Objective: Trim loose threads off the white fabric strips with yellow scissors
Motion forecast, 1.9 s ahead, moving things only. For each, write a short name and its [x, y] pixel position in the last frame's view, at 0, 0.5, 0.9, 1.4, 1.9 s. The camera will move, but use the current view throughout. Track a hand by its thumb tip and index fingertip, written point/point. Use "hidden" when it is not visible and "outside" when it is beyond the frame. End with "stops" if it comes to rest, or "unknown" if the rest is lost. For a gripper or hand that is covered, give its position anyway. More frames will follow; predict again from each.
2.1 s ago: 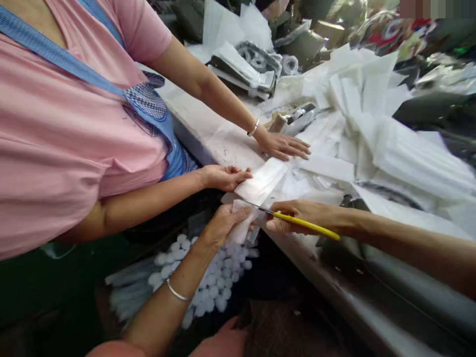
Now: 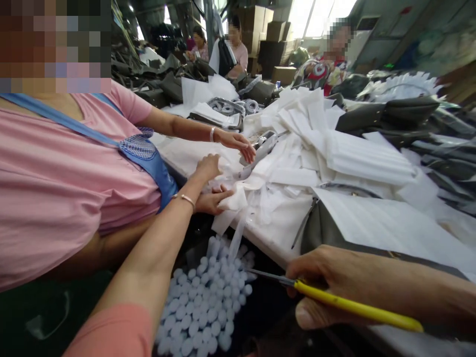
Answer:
yellow-handled scissors: [320, 294] outside outside outside outside

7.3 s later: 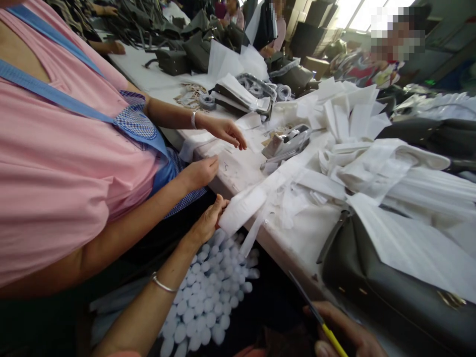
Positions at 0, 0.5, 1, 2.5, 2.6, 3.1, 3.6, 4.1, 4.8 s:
yellow-handled scissors: hidden [312, 315] [324, 324] [306, 244] [302, 238] [300, 222] stops
bundle of white fabric strips: [257, 196] [256, 199] [264, 203] [273, 188] [271, 189] [269, 189] [269, 188] [267, 189] [271, 191]
left hand: [220, 195]/[237, 208] [231, 232]/[227, 220] [259, 245]/[242, 218] [254, 211]/[255, 216] [248, 211]/[253, 215] [241, 210]/[251, 215] [240, 211]/[250, 217] [239, 211]/[248, 219] [242, 216]/[247, 220]

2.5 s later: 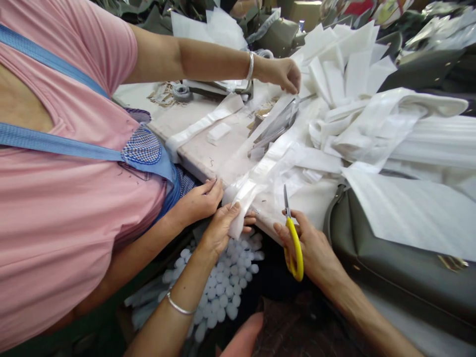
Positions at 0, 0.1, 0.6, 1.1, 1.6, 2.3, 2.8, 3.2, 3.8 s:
yellow-handled scissors: [292, 233] [288, 227] [288, 209] [281, 212] stops
bundle of white fabric strips: [260, 176] [258, 177] [255, 178] [255, 177] [253, 178] [257, 180] [258, 183] [256, 188] [260, 186]
left hand: [243, 204]/[246, 207] [237, 205]/[244, 207] [230, 205]/[240, 208] [230, 205]/[239, 210] [229, 206]/[237, 212] [232, 210]/[237, 214] [243, 213]/[241, 216] [247, 218]/[244, 217] [249, 227]/[239, 215]
right hand: [275, 222]/[281, 215] [277, 219]/[281, 213] [278, 210]/[297, 189] [257, 215]/[251, 204] [243, 216]/[238, 213] [249, 226]/[242, 229] [248, 242]/[237, 242] [249, 213]/[241, 222] [241, 196]/[239, 197]

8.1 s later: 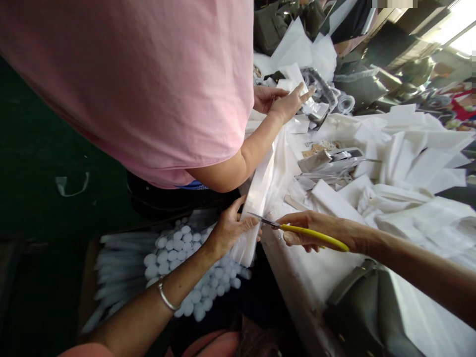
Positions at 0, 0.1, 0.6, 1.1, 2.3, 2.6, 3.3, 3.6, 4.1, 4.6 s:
yellow-handled scissors: [297, 230] [297, 229] [293, 221] [292, 215] [285, 215] [282, 215] [278, 225] [277, 232] [278, 235] [277, 231]
bundle of white fabric strips: [262, 183] [261, 181] [264, 168] [265, 164] [265, 163] [264, 164] [263, 166] [264, 168] [264, 169] [262, 172]
left hand: [262, 219]/[251, 198] [261, 218]/[250, 199] [253, 215]/[251, 220] [253, 215]/[251, 218] [253, 208]/[253, 216] unknown
right hand: [282, 236]/[278, 238] [280, 237]/[282, 241] [278, 229]/[279, 231] [280, 227]/[274, 220] [272, 228]/[270, 223] [270, 226]/[268, 223] [266, 234]/[270, 229] [265, 241]/[267, 228] stops

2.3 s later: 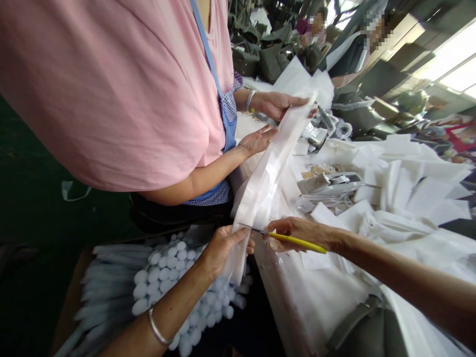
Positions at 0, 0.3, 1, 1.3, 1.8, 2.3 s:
yellow-handled scissors: [283, 238] [280, 238] [276, 249] [274, 256] [275, 259] [274, 255]
right hand: [269, 251]/[267, 245] [267, 249]/[266, 245] [262, 258]/[268, 251] [261, 265]/[264, 251] stops

